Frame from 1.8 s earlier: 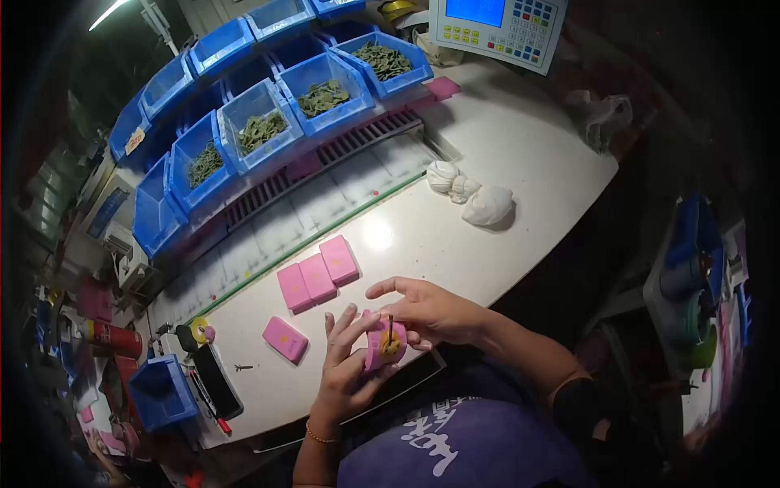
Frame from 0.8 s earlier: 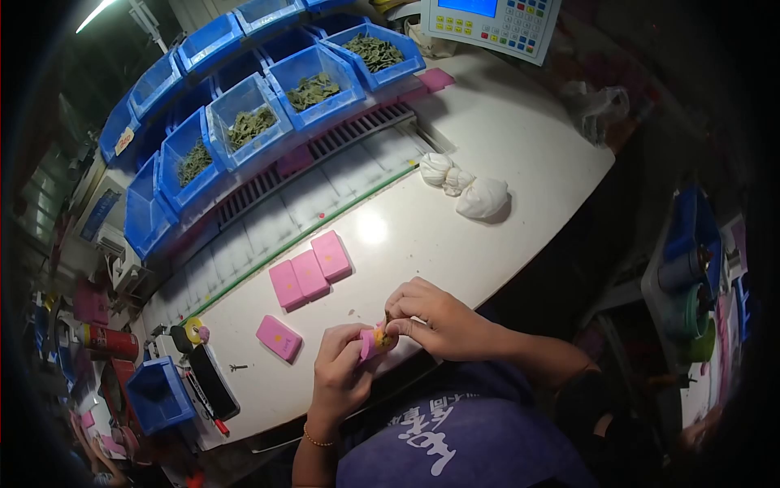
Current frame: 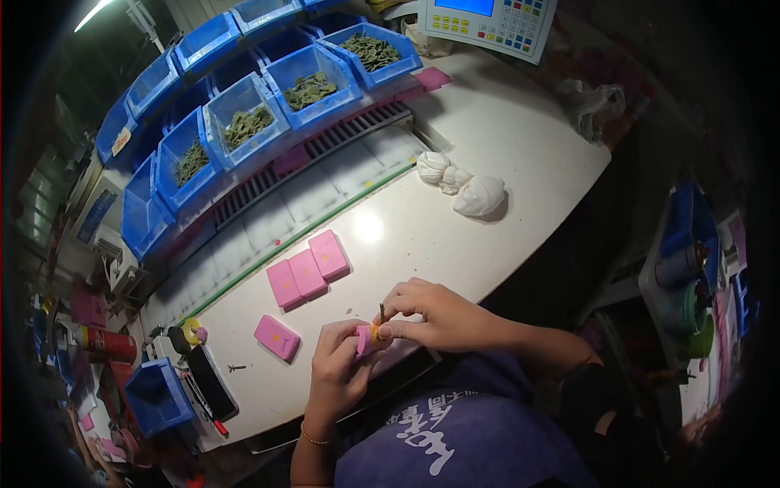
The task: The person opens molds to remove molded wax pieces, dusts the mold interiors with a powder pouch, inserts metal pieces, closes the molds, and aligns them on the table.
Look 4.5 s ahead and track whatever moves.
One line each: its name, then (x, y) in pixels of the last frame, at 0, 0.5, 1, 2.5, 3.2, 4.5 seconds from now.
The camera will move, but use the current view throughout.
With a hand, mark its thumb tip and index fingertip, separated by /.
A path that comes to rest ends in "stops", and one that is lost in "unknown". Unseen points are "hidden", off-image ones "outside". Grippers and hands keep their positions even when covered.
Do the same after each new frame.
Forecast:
pink rubber mold: (372, 337) (366, 333) (341, 345) (310, 326) (359, 330) (356, 331)
white cloth powder pouch: (467, 189) (467, 189) (444, 174) (448, 217) (470, 191) (470, 191)
small dark green wax piece: (383, 312) (388, 313) (387, 261) stops
left hand: (378, 355)/(371, 336) (376, 351)/(364, 334) (356, 349)/(351, 332) (290, 315)/(322, 305) (364, 332)/(354, 320) (360, 349)/(330, 325)
right hand: (388, 333)/(390, 324) (391, 329)/(394, 326) (445, 189)/(439, 163) (445, 250)/(425, 210) (375, 330)/(362, 314) (536, 32)/(562, 31)

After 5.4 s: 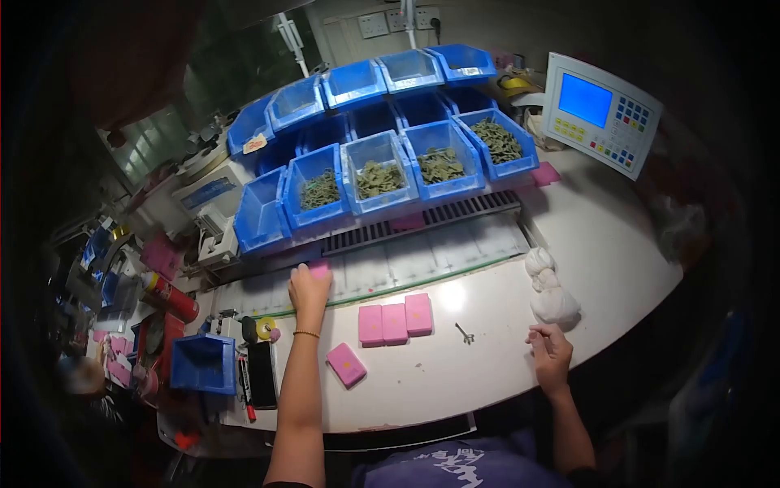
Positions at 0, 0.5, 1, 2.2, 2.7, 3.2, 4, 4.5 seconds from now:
pink rubber mold: (318, 270) (297, 285) (297, 285) (297, 285) (297, 285) hidden hidden hidden
small dark green wax piece: (466, 333) (464, 333) (478, 343) (481, 351) (450, 370) (522, 331) hidden hidden
left hand: (328, 273)/(308, 272) (446, 328)/(454, 322) (470, 348)/(475, 356) (439, 431)/(438, 426) (418, 436)/(410, 438) (420, 422)/(419, 430) (362, 400)/(359, 405) (360, 401)/(357, 404)
right hand: (534, 334)/(532, 332) (526, 337)/(525, 332) (486, 357)/(480, 350) (476, 363)/(467, 364) (447, 377)/(442, 376) (532, 337)/(531, 332) (367, 298)/(366, 291) (263, 208)/(260, 203)

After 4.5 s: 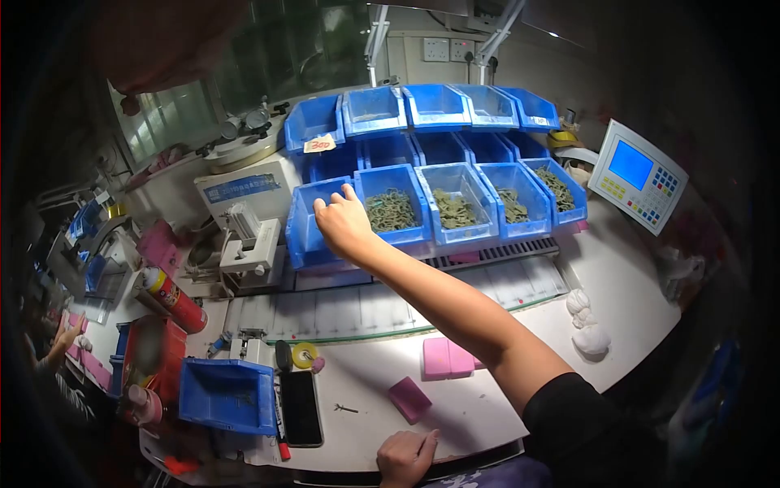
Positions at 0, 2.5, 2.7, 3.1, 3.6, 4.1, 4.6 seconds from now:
pink rubber mold: (409, 399) (409, 399) (409, 399) (409, 399) (409, 399) (397, 364) (433, 353)
pink rubber mold: (436, 357) (436, 357) (436, 357) (436, 357) (436, 357) (436, 357) (457, 346)
pink rubber mold: (461, 357) (461, 357) (461, 357) (461, 357) (461, 357) (461, 357) (479, 340)
pink rubber mold: (482, 346) (482, 346) (482, 346) (482, 346) (489, 347) (490, 343) (498, 335)

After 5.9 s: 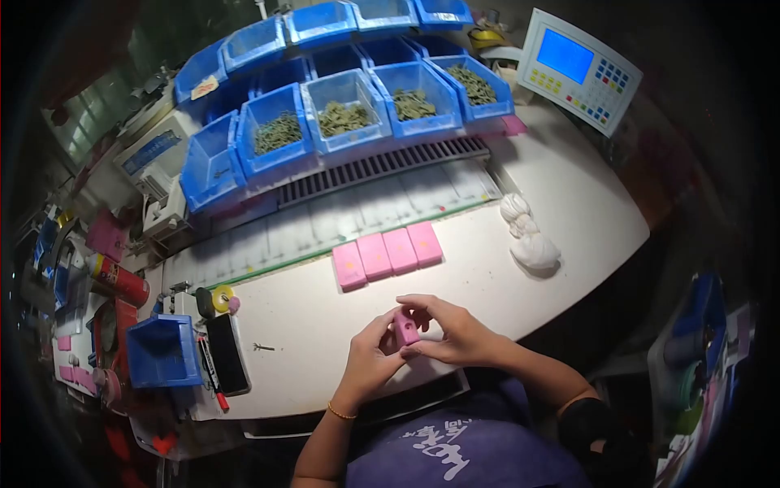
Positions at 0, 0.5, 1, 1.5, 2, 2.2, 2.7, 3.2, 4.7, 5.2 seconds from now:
small dark green wax piece: hidden hidden hidden hidden hidden hidden (399, 331) (408, 334) (421, 335) (420, 335)
left hand: (417, 348)/(402, 308) (424, 354)/(409, 325) (428, 354)/(411, 326) (427, 356)/(410, 325) (424, 355)/(405, 324) (431, 356)/(406, 324) (404, 338)/(389, 313) (400, 335)/(395, 317) (410, 330)/(414, 309) (410, 330)/(412, 310)
right hand: (410, 354)/(401, 299) (413, 358)/(407, 319) (415, 329)/(409, 298) (416, 334)/(403, 306) (426, 331)/(410, 294) (428, 328)/(413, 291) (452, 328)/(440, 295) (441, 345)/(435, 314) (431, 340)/(430, 322) (431, 338)/(430, 319)

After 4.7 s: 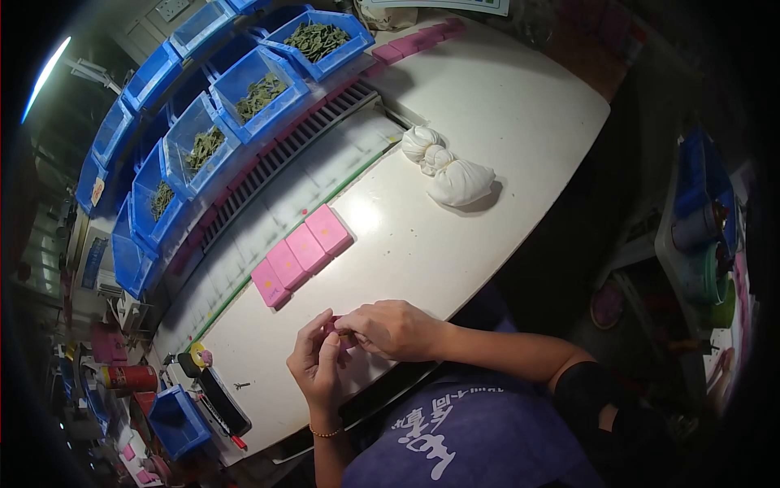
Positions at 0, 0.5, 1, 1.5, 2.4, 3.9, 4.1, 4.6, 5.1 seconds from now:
pink rubber mold: (342, 334) (342, 334) (347, 329) (353, 325) (354, 330) (368, 325) (348, 342) (308, 367) (313, 353)
white cloth powder pouch: (448, 172) (448, 172) (448, 172) (448, 172) (448, 172) (448, 172) (448, 172) (448, 172) (387, 268)
small dark green wax piece: (345, 335) (345, 335) (355, 330) (359, 322) (361, 326) (397, 264) stops
left hand: (331, 336)/(327, 312) (331, 336)/(326, 313) (339, 335)/(333, 313) (345, 332)/(343, 310) (345, 330)/(343, 307) (349, 332)/(342, 310) (324, 344)/(313, 316) (260, 342)/(302, 316) (289, 311)/(326, 300)
right hand: (356, 338)/(343, 323) (357, 336)/(342, 320) (366, 340)/(349, 307) (366, 335)/(354, 302) (369, 333)/(359, 306) (384, 325)/(385, 304) (367, 339)/(370, 325) (391, 328)/(381, 321) (402, 295)/(359, 299)

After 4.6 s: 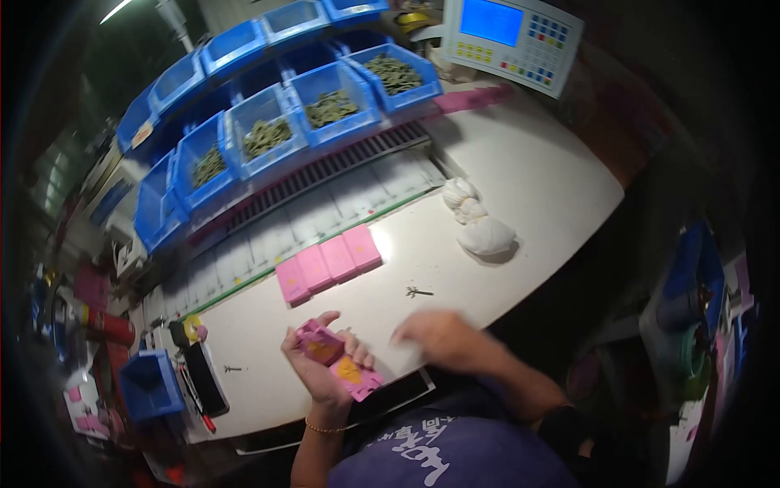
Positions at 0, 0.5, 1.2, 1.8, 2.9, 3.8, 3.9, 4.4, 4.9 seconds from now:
pink rubber mold: (338, 359) (340, 349) (326, 338) (357, 357) (247, 348) (200, 270) stops
white cloth powder pouch: (479, 223) (415, 293) (361, 361) (497, 237) stops
small dark green wax piece: (418, 292) (418, 292) (418, 292) (418, 292) (422, 293) (417, 293) (416, 292) (387, 331) (387, 330)
left hand: (281, 330)/(329, 316) (315, 309)/(352, 307) (311, 311)/(347, 311) (331, 333)/(373, 339) (265, 353)/(248, 338) (248, 313)/(241, 308) (285, 335)/(284, 332) (385, 342)/(399, 342) (382, 354)/(382, 349)
right hand: (408, 344)/(398, 337) (427, 315)/(396, 309) (394, 389)/(351, 376) (372, 353)/(365, 331) (440, 305)/(439, 297) (432, 303)/(433, 292) (427, 300)/(428, 292) (394, 335)/(388, 333) (393, 342)/(382, 342)

